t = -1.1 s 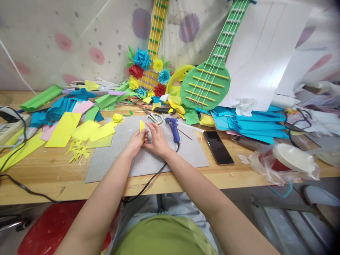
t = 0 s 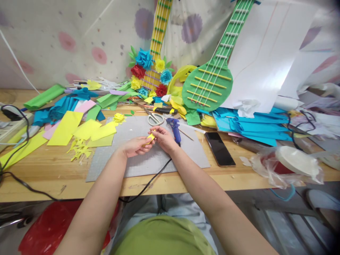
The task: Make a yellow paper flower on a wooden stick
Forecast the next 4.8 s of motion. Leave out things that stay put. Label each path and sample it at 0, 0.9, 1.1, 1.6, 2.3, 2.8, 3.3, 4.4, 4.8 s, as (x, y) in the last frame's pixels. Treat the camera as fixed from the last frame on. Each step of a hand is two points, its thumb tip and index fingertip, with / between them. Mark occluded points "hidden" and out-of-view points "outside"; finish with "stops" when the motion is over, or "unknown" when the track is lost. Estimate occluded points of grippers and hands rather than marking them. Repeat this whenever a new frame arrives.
folded yellow paper: (152, 137) (146, 132) (142, 131) (134, 127) (134, 122) (135, 123) (135, 124) (130, 128) (134, 126)
left hand: (153, 138)/(153, 145) (149, 133)/(150, 139) (147, 131)/(148, 137) (137, 124)/(141, 128) (138, 121)/(142, 125) (137, 121)/(142, 125) (138, 121)/(142, 125) (130, 124)/(134, 126) (138, 124)/(141, 129)
right hand: (152, 132)/(151, 130) (147, 129)/(150, 125) (145, 127)/(146, 122) (156, 120)/(161, 119) (170, 115)/(170, 116) (171, 118)/(168, 116) (170, 116)/(168, 114) (141, 135)/(141, 133) (150, 131)/(152, 128)

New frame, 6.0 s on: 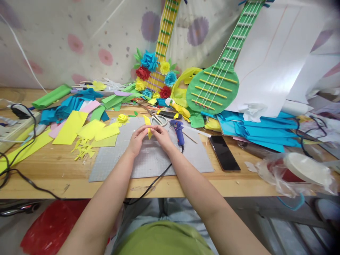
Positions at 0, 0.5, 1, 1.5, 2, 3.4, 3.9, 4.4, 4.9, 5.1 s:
folded yellow paper: (148, 127) (139, 128) (143, 123) (145, 124) (144, 125) (149, 125) (133, 121) (145, 126) stops
small white spool of thin wire: (152, 130) (154, 128) (154, 130) (153, 132) (154, 131) (160, 143) (161, 143) (159, 140) stops
left hand: (148, 130)/(151, 127) (140, 126)/(144, 127) (151, 132)/(149, 127) (148, 131)/(150, 128) (147, 130)/(147, 131) (150, 133)/(150, 133) (139, 127)/(140, 123) (149, 130)/(148, 131) stops
right hand: (151, 129)/(151, 131) (157, 125)/(157, 126) (157, 127)/(158, 127) (156, 128)/(160, 126) (157, 127)/(161, 126) (153, 135)/(154, 134) (153, 136)/(157, 132) (153, 135)/(156, 132) (155, 133)/(159, 131) (156, 133)/(159, 132)

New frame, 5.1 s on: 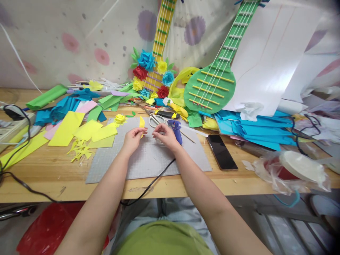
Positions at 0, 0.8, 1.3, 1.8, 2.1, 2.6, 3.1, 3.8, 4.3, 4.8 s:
folded yellow paper: (142, 125) (149, 131) stops
left hand: (144, 131)/(147, 131) (152, 136)/(151, 131) (152, 136)/(143, 121) (151, 135)/(142, 124) (152, 136)/(143, 124) (152, 135)/(149, 128) (151, 132)/(151, 131) (148, 130)/(148, 129) (147, 130)/(147, 129) (150, 132)/(150, 130)

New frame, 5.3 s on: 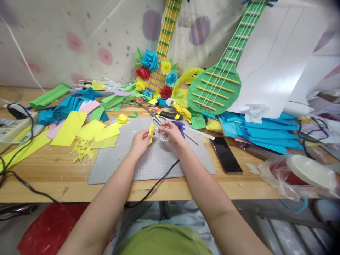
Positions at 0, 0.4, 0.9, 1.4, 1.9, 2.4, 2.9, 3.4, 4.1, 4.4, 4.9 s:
small white spool of thin wire: (164, 136) (160, 139) (160, 140) (161, 140) (161, 140) (161, 140) (158, 138) (154, 137) hidden hidden hidden
left hand: (154, 135)/(154, 131) (153, 133)/(153, 131) (155, 134)/(155, 132) (156, 134)/(155, 132) (157, 135)/(155, 132) (153, 133)/(154, 131) (152, 131)/(152, 130) (147, 132)/(150, 130) (150, 132)/(149, 131) stops
right hand: (158, 128)/(161, 125) (153, 133)/(157, 129) (154, 132)/(158, 129) (154, 132)/(158, 130) (155, 132)/(158, 130) (156, 130)/(158, 129) (154, 132)/(158, 123) (149, 141)/(153, 127) (154, 133)/(152, 132) stops

